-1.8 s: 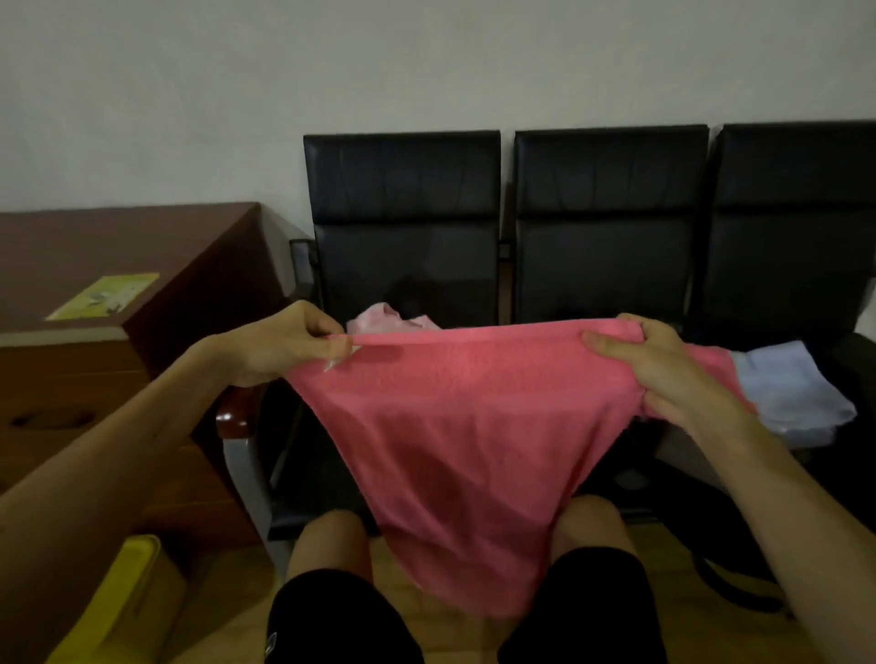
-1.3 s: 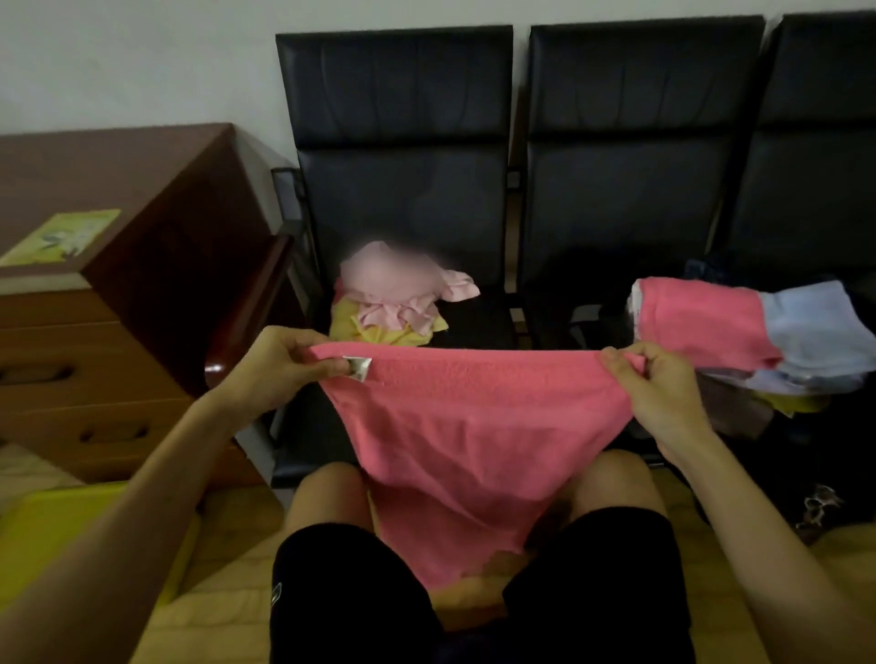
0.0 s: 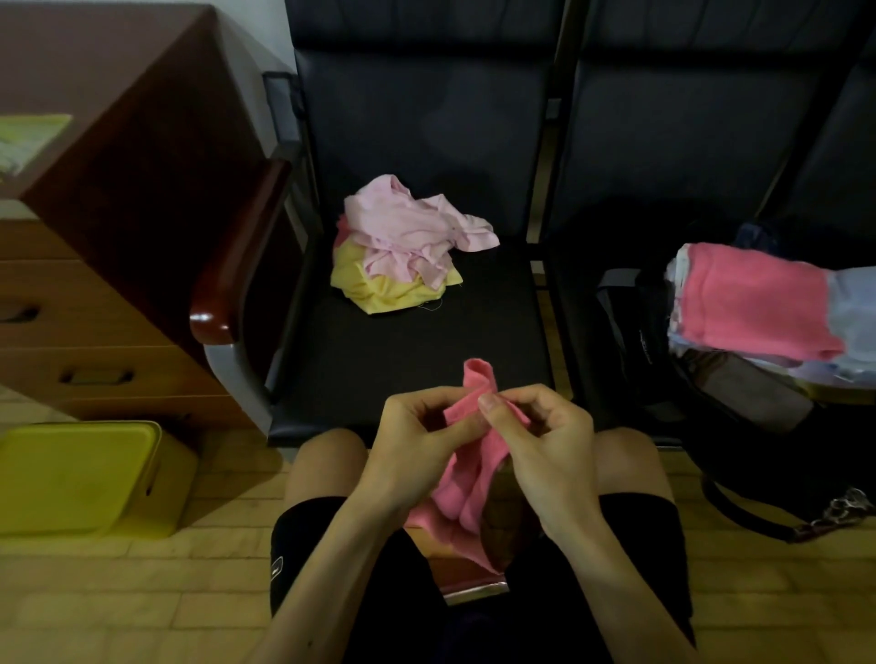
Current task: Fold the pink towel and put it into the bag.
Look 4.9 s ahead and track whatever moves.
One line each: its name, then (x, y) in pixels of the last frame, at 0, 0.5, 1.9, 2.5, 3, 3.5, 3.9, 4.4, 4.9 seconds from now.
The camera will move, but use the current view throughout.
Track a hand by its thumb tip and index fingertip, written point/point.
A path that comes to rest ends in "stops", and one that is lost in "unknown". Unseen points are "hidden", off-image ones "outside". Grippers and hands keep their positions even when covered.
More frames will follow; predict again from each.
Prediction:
pink towel: (468, 472) (477, 474) (519, 404) (531, 422) (478, 401) (492, 415) (512, 441) (516, 431) (472, 464)
left hand: (490, 410)/(497, 398) (497, 415)/(501, 386) (430, 322)/(442, 323) (508, 319)/(522, 332) (470, 278)/(483, 278) (400, 281)/(398, 281) (391, 356)/(462, 363) (478, 488)/(490, 477) (466, 388)/(469, 401)
right hand: (485, 400)/(486, 407) (518, 380)/(482, 390) (575, 328)/(578, 320) (601, 352)/(580, 346) (513, 446)/(511, 446) (562, 425)/(521, 393) (622, 387)/(544, 357) (597, 349)/(551, 331) (547, 434)/(516, 426)

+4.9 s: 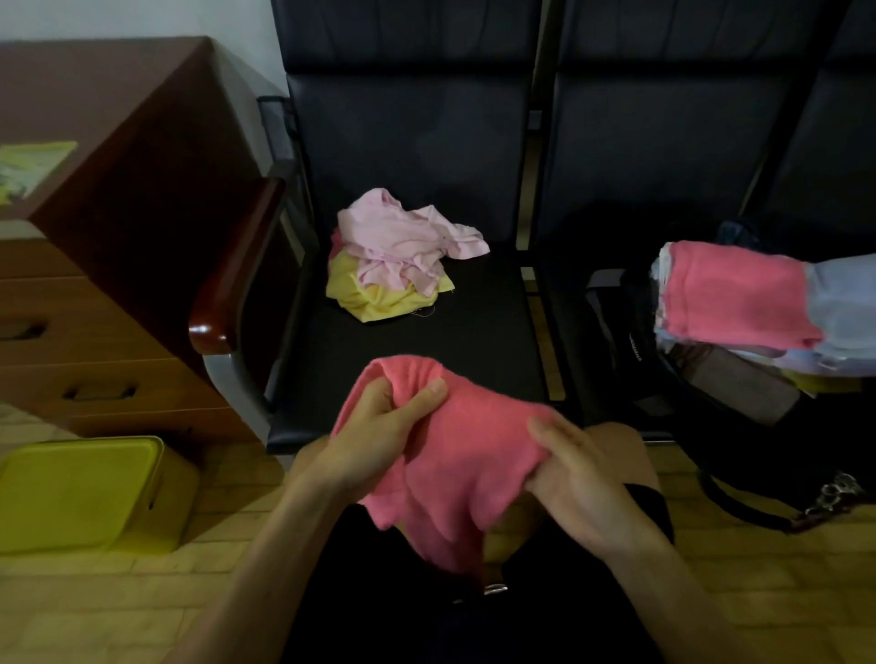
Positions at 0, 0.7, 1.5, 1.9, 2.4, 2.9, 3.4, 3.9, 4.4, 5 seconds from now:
pink towel: (456, 452) (495, 398) (469, 374) (453, 391) (445, 411) (465, 406) (469, 400) (482, 418) (493, 442) (499, 459)
left hand: (448, 380)/(452, 393) (471, 413)/(463, 347) (426, 300)/(424, 270) (411, 329)/(414, 266) (400, 347)/(404, 342) (423, 339)/(393, 339) (423, 323)/(435, 331) (428, 258)/(444, 266) (407, 289)/(441, 315) (460, 451)/(488, 452)
right hand: (523, 418)/(498, 416) (538, 330)/(521, 302) (526, 353)/(529, 283) (506, 326)/(510, 250) (515, 348)/(513, 314) (543, 339)/(546, 342) (583, 327)/(556, 350) (530, 428)/(537, 436) (548, 390)/(520, 379) (561, 358)/(520, 350)

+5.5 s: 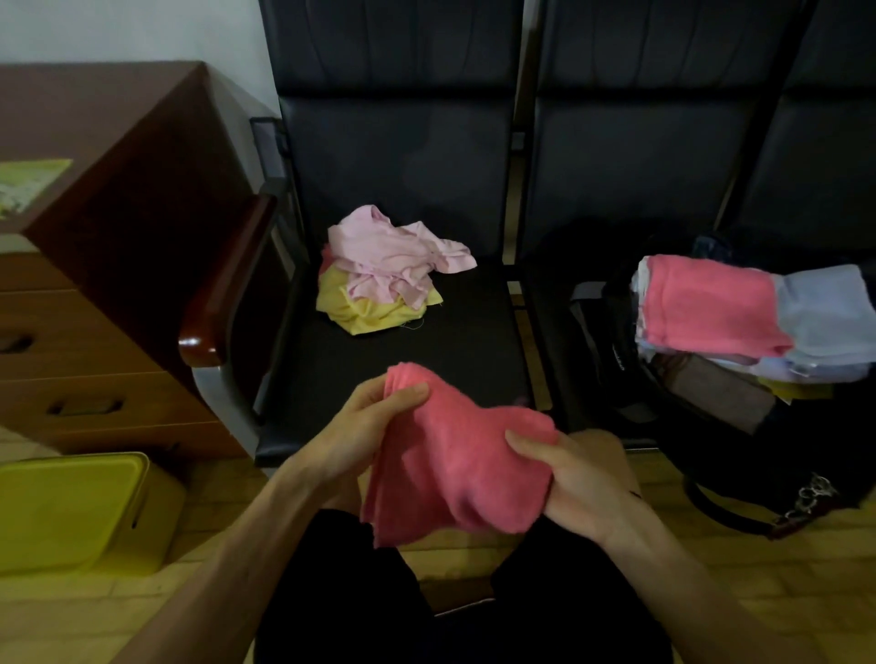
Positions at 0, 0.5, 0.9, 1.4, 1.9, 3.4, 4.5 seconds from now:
pink towel: (452, 459) (443, 407) (436, 365) (433, 375) (447, 372) (818, 332) (801, 296)
left hand: (426, 383)/(442, 392) (394, 349)/(403, 353) (388, 346)/(386, 313) (386, 334)/(379, 315) (419, 330)/(406, 304) (817, 315)/(799, 259) (620, 235)/(620, 233)
right hand: (503, 433)/(496, 427) (498, 404)/(516, 348) (491, 354)/(499, 286) (507, 340)/(509, 321) (544, 343)/(531, 341) outside (662, 270)/(688, 244)

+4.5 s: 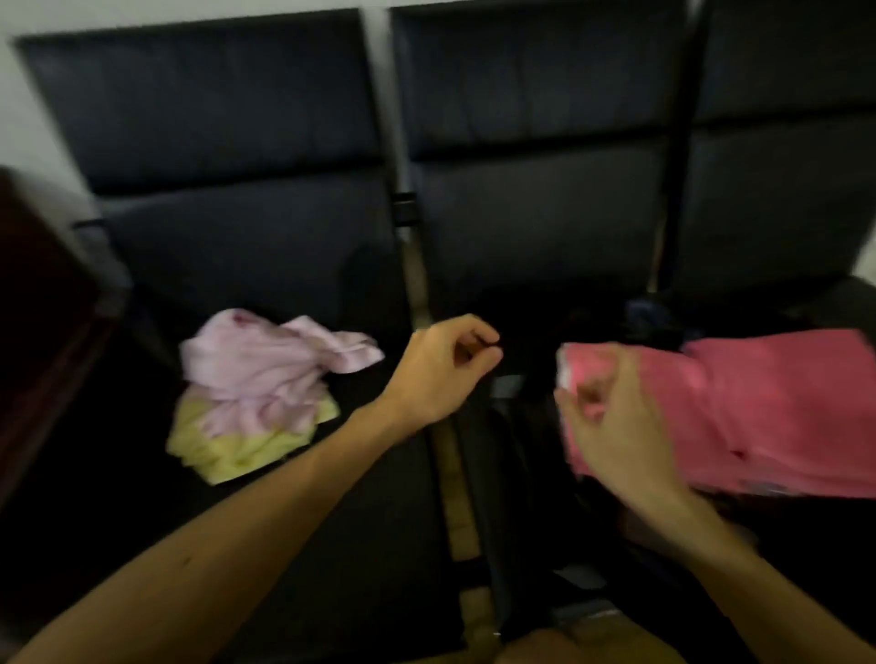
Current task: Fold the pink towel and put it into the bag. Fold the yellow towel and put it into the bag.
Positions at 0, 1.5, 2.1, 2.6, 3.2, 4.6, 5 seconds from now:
yellow towel: (235, 442) (197, 441) (176, 414) outside hidden outside outside
left hand: (494, 355)/(494, 350) (267, 408)/(272, 414) (132, 321)/(135, 329) outside unknown
right hand: (558, 398)/(588, 356) (277, 423)/(280, 422) (158, 326)/(156, 333) outside unknown

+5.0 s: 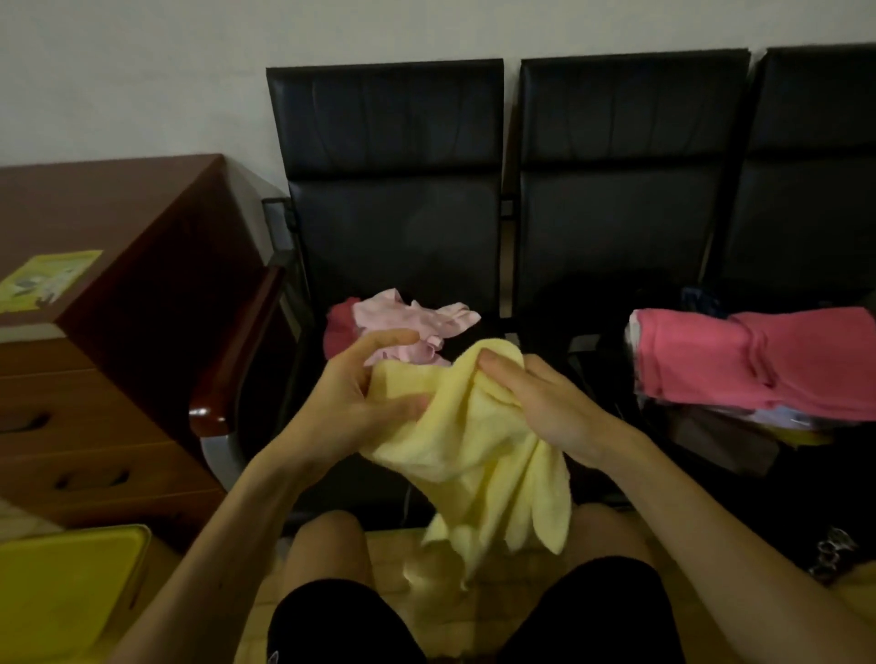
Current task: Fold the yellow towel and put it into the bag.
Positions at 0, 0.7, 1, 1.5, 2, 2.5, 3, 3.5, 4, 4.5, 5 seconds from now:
yellow towel: (472, 445) (452, 441) (454, 408) (486, 434) (454, 467) (462, 481) (471, 489) (470, 505) (458, 506) (458, 486) (458, 438)
left hand: (435, 399)/(422, 333) (413, 324)/(402, 356) (383, 314)/(364, 344) (365, 393)/(347, 386) (320, 399)/(330, 400) (356, 416)/(368, 421) (461, 433)/(474, 427) (494, 459)/(496, 450) (461, 437)/(470, 438) (447, 413)/(461, 426) (376, 363)/(389, 378)
right hand: (473, 351)/(467, 384) (539, 394)/(532, 383) (560, 348)/(592, 346) (588, 354)/(618, 337) (566, 407)/(579, 400) (549, 442)/(554, 454) (488, 425)/(483, 455) (492, 426)/(478, 448) (475, 443)/(465, 446) (475, 452)/(465, 430) (502, 379)/(505, 365)

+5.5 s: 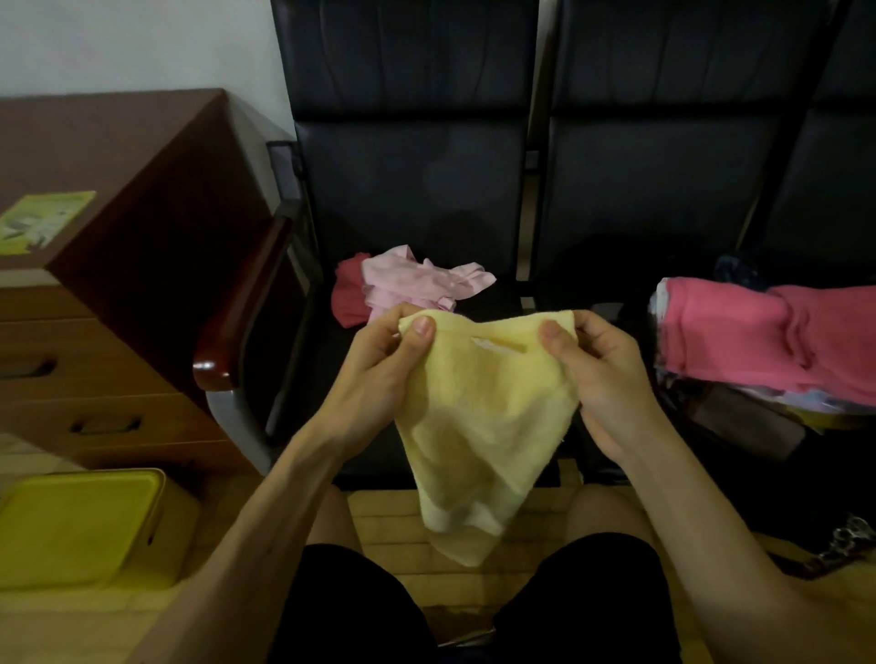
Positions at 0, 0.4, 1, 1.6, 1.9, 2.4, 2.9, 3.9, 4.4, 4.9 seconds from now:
yellow towel: (479, 418) (470, 417) (481, 449) (499, 440) (500, 450) (513, 420) (462, 442) (481, 424) (465, 409) (495, 406)
left hand: (430, 318)/(448, 338) (445, 305)/(467, 317) (400, 319)/(410, 346) (481, 474)/(497, 470) (449, 467)/(455, 431) (462, 465)/(495, 442) (464, 445)/(461, 342) (412, 328)/(418, 283) (401, 346)/(403, 341) (414, 379)/(433, 350)
right hand: (545, 323)/(535, 324) (488, 438)/(475, 421) (527, 408)/(472, 409) (565, 336)/(537, 349) (565, 361)/(514, 365) (596, 320)/(560, 317) (520, 414)/(460, 434) (534, 331)/(525, 287) (522, 342)/(517, 301) (552, 305)/(535, 302)

